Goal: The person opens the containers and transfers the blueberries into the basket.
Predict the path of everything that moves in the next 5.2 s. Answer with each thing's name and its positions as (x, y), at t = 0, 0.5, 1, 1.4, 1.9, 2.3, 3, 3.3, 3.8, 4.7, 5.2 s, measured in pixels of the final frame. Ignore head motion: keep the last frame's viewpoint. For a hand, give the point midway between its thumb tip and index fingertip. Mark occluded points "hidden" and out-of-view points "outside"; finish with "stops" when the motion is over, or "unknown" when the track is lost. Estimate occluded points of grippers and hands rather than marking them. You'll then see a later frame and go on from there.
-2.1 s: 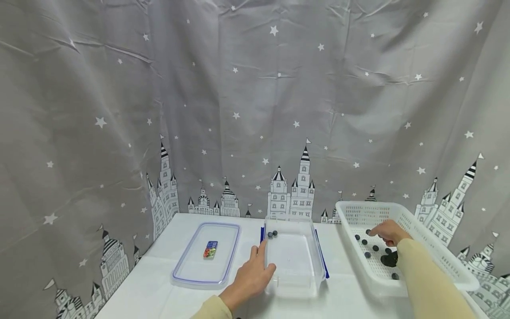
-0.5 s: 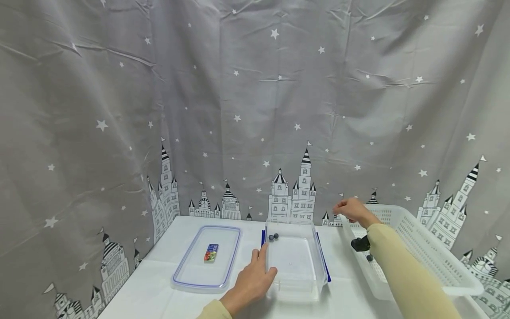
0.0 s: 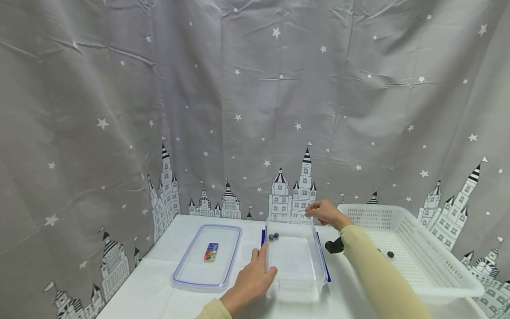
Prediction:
blueberry: (276, 236) (276, 236) (276, 236) (276, 236) (274, 237) (273, 237) (272, 237) (272, 237) (273, 237) (282, 223) (301, 218)
right hand: (295, 213) (276, 222) (270, 230) (269, 235) (267, 238) (267, 238) (265, 239) (265, 238) (266, 238) (274, 223) (294, 218)

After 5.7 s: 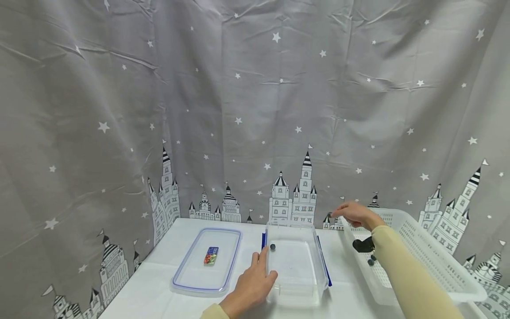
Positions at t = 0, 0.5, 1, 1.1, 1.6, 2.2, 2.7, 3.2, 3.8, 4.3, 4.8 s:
blueberry: (330, 215) (353, 221) (365, 236) (366, 238) (366, 257) stops
right hand: (322, 215) (344, 222) (359, 238) (361, 240) (364, 241) (333, 220) (311, 219) (292, 226) (274, 232) (267, 237) (265, 243)

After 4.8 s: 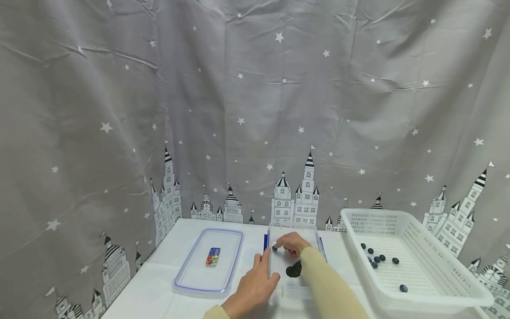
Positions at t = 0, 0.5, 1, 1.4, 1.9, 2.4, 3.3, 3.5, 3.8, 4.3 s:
blueberry: (275, 248) (275, 247) (273, 247) (272, 246) (276, 244) (284, 235) (319, 220) (329, 220) (341, 221) (364, 229)
right hand: (267, 244) (267, 247) (265, 248) (265, 248) (268, 244) (274, 235) (310, 220) (320, 219) (331, 219) (353, 229)

